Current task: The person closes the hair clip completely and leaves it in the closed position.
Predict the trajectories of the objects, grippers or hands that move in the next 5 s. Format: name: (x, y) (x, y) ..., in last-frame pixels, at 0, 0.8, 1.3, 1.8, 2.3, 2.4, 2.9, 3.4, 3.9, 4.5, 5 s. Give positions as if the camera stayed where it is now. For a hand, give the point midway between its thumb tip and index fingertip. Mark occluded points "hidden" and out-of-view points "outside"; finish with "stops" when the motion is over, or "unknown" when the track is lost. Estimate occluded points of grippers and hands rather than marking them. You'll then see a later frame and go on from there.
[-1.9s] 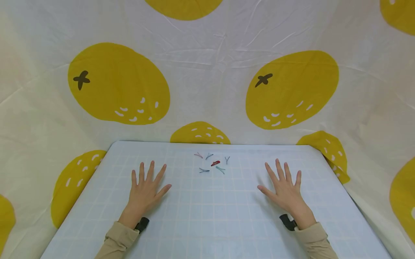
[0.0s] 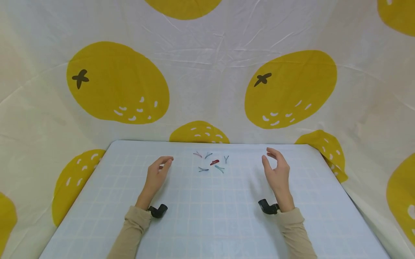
left hand: (170, 160) (181, 161) (187, 161) (190, 160) (195, 166) (196, 167) (198, 170) (198, 173) (200, 173) stops
right hand: (266, 154) (254, 146) (242, 148) (225, 154) (215, 160) (213, 162) (207, 169) (206, 173) (207, 173) (208, 170) (208, 169)

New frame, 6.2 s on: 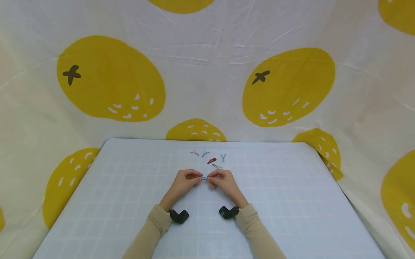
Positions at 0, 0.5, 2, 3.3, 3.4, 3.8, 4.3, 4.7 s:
left hand: (201, 179) (201, 183) (201, 185) (199, 187) stops

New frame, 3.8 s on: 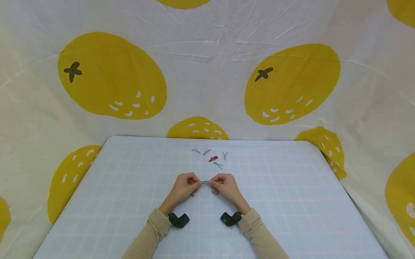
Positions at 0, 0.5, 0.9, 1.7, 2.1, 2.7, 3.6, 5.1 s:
blue snap hair clip: (206, 182) (206, 182) (206, 182) (206, 183) (206, 183) (205, 183) (205, 180) (203, 171)
left hand: (200, 185) (200, 185) (200, 186) (200, 186) (200, 186) (200, 185) (200, 182) (197, 173)
right hand: (208, 185) (208, 185) (208, 185) (209, 185) (209, 186) (208, 185) (208, 182) (206, 171)

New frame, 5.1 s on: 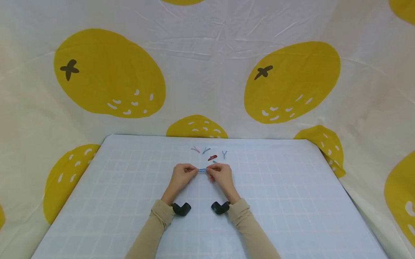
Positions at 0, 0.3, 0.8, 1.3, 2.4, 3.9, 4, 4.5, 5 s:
left hand: (196, 172) (196, 174) (196, 174) (195, 174) (197, 169) (214, 164) stops
right hand: (206, 170) (205, 172) (204, 173) (204, 173) (208, 166) (222, 167) stops

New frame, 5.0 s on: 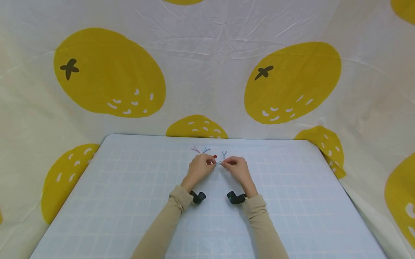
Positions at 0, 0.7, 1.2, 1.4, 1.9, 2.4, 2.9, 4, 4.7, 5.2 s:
light teal snap hair clip: (219, 163) (213, 173) (209, 173) (208, 173) (209, 179) (209, 178) (209, 180) (208, 180) (207, 179) (205, 177)
left hand: (214, 165) (211, 176) (207, 176) (207, 176) (208, 183) (206, 182) (205, 181) (204, 181) (203, 181) (200, 179)
right hand: (222, 164) (214, 173) (211, 174) (209, 178) (207, 186) (211, 185) (213, 186) (212, 181) (211, 180) (209, 177)

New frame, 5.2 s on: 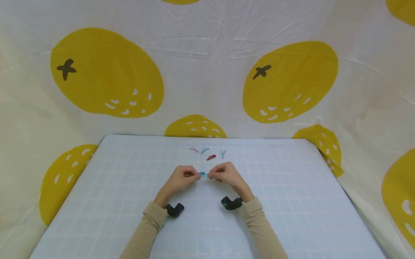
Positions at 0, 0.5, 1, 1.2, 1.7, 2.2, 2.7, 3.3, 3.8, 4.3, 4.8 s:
left hand: (199, 178) (194, 178) (191, 183) (191, 183) (191, 184) (192, 182) (192, 181) (192, 182) (192, 181) (191, 178) (196, 168)

